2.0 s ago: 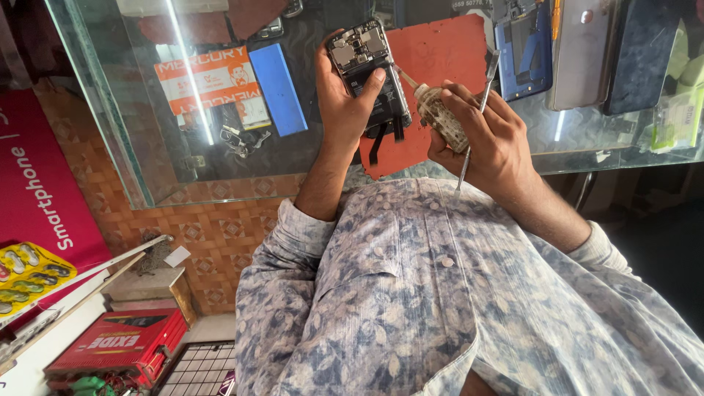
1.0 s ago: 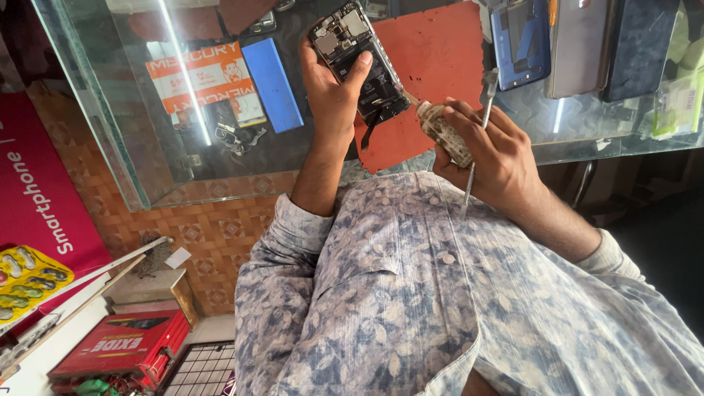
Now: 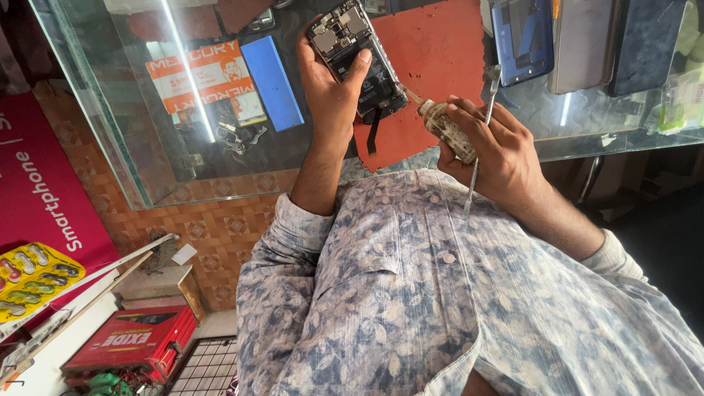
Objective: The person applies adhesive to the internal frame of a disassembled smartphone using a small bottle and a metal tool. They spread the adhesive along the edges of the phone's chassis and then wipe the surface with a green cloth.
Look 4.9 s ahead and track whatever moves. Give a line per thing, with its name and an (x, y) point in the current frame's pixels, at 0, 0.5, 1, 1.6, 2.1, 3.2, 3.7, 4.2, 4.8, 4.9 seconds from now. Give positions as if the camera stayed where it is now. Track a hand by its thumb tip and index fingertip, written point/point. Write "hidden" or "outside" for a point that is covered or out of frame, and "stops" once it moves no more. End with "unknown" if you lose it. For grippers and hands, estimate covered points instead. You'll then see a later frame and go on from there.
disassembled smartphone: (356, 61) (355, 60) (353, 66) (351, 60) (350, 60) (351, 61) (351, 62) (361, 61) (371, 64) (371, 63)
small adhesive bottle with nozzle: (447, 130) (474, 122) (475, 5) (438, 90) (437, 92) (482, 66) hidden hidden hidden hidden
thin metal pry tool: (482, 141) (514, 143) (491, 33) (478, 94) (473, 96) (523, 91) (514, 68) (505, 45) (479, 97) (477, 90)
left hand: (366, 53)/(327, 19) (366, 52)/(327, 19) (371, 58)/(321, 24) (363, 53)/(318, 24) (363, 52)/(318, 23) (368, 53)/(320, 23) (370, 52)/(322, 29) (376, 52)/(336, 35) (388, 55)/(349, 39) (389, 55)/(349, 39)
right hand: (446, 142)/(451, 109) (467, 133)/(483, 94) outside/(469, 7) (437, 107)/(443, 56) (433, 105)/(441, 59) (475, 85)/(493, 44) unknown

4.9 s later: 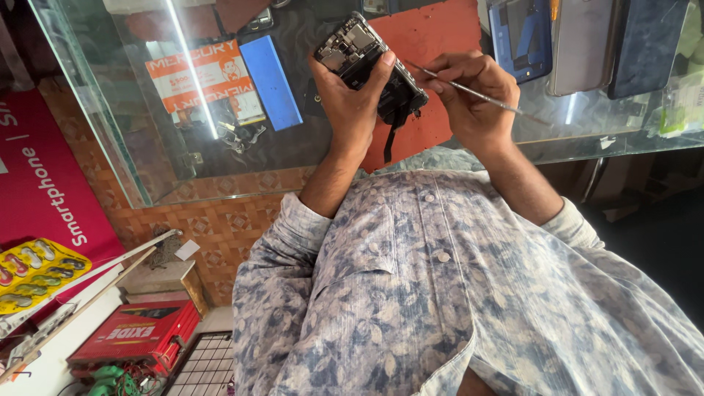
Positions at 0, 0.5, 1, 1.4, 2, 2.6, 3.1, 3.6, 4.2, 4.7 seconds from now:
thin metal pry tool: (476, 95) (476, 94) (464, 105) (447, 116) (448, 117) (480, 52) (483, 72) (489, 56) (467, 115) (473, 92)
left hand: (388, 59)/(348, 43) (388, 58)/(350, 45) (389, 57)/(350, 45) (389, 56)/(350, 46) (392, 56)/(352, 47) (394, 60)/(355, 45) (388, 65)/(351, 42) (389, 69)/(352, 40) (393, 66)/(330, 24) (380, 79)/(330, 27)
right hand: (435, 78)/(444, 74) (426, 75)/(438, 68) (419, 73)/(432, 76) (413, 79)/(418, 80) (415, 72)/(416, 77) (425, 57)/(436, 58) (424, 73)/(436, 71) (425, 72)/(437, 72) (425, 83)/(427, 87) (415, 85)/(425, 83)

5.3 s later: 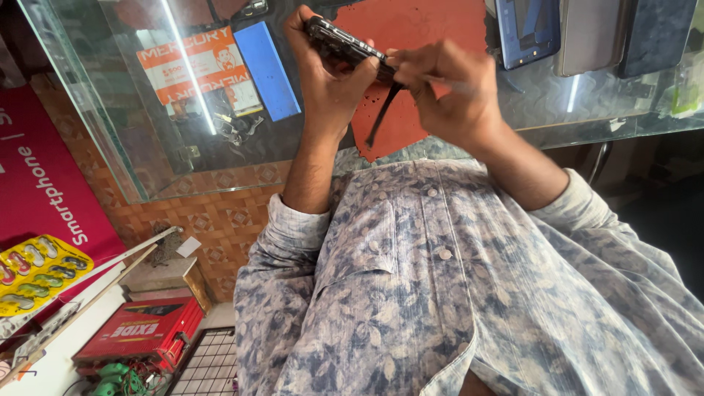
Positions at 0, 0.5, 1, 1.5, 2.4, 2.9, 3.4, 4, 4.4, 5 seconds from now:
thin metal pry tool: (451, 84) (438, 138) (453, 139) (452, 138) (433, 139) (430, 135) (445, 127) (485, 28) (469, 27) (485, 38)
left hand: (369, 61)/(318, 12) (378, 59)/(322, 15) (379, 54)/(316, 13) (380, 53)/(317, 13) (377, 45)/(318, 13) (381, 44)/(319, 12) (379, 44)/(317, 11) (379, 47)/(318, 7) (378, 48)/(324, 9) (379, 54)/(328, 12)
right hand: (405, 74)/(413, 74) (412, 83)/(416, 95) (423, 84)/(430, 101) (422, 82)/(427, 97) (414, 79)/(421, 94) (415, 68)/(414, 81) (424, 64)/(420, 76) (424, 42)/(438, 41) (422, 42)/(434, 41) (418, 57)/(439, 58)

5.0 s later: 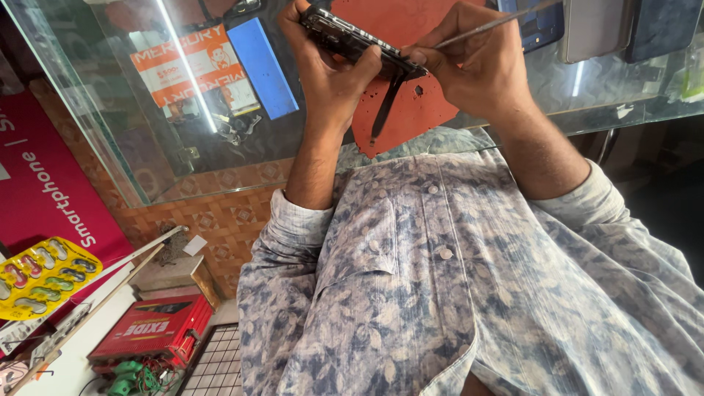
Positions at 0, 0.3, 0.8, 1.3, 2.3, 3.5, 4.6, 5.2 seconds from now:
thin metal pry tool: (482, 29) (459, 37) (462, 105) (489, 41) (487, 60) (471, 125) (453, 109) (448, 66)
left hand: (373, 50)/(319, 10) (378, 47)/(313, 1) (379, 58)/(302, 11) (376, 61)/(305, 9) (379, 61)/(303, 6) (374, 47)/(307, 6) (385, 49)/(329, 20) (389, 50)/(326, 21)
right hand: (413, 52)/(435, 52) (412, 56)/(427, 53) (412, 74)/(424, 75) (414, 60)/(428, 59) (417, 66)/(429, 68) (425, 75)/(433, 88) (401, 55)/(415, 67) (406, 45)/(421, 52)

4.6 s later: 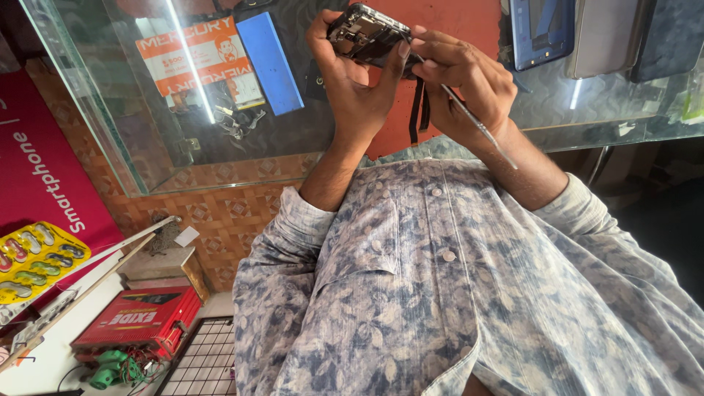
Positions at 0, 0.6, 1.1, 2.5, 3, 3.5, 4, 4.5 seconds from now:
disassembled smartphone: (380, 41) (379, 41) (382, 41) (383, 63) (383, 58) (383, 54) (378, 54) (382, 58)
thin metal pry tool: (468, 114) (466, 71) (487, 52) (496, 83) (469, 87) (475, 77) (468, 67) (473, 84)
left hand: (402, 50)/(348, 17) (405, 51)/(345, 18) (410, 53)/(351, 20) (410, 80)/(352, 43) (406, 77)/(349, 38) (387, 65)/(352, 32) (381, 59)/(347, 28) (385, 64)/(349, 30)
right hand: (419, 57)/(433, 71) (425, 47)/(440, 56) (435, 39)/(449, 42) (424, 77)/(441, 76) (416, 79)/(429, 78) (416, 73)/(431, 75) (409, 72)/(420, 68) (413, 78)/(427, 75)

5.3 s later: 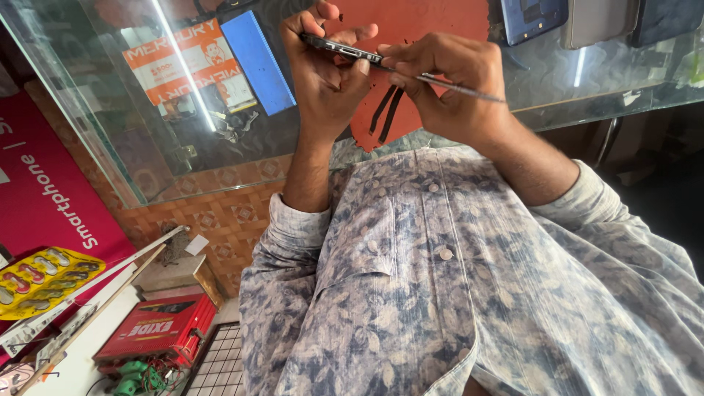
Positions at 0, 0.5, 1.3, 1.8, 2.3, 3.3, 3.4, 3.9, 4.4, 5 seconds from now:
disassembled smartphone: (363, 56) (367, 61) (365, 62) (365, 55) (357, 47) (363, 43) (363, 45) (363, 43) (362, 38) (362, 37)
small adhesive bottle with nozzle: hidden hidden hidden hidden outside (432, 111) (430, 110) (425, 103) (414, 99) (421, 97)
thin metal pry tool: (445, 85) (452, 87) (447, 100) (448, 96) (445, 65) (451, 52) (451, 52) (447, 44) (442, 33) (444, 28)
left hand: (365, 64)/(324, 31) (352, 68)/(322, 29) (358, 63)/(318, 35) (357, 59)/(319, 32) (332, 50)/(306, 35) (338, 50)/(310, 35) (336, 50)/(308, 34) (339, 51)/(310, 33) (335, 48)/(306, 25) (333, 46)/(302, 20)
right hand: (394, 73)/(408, 73) (393, 76)/(410, 73) (389, 93)/(400, 68) unknown

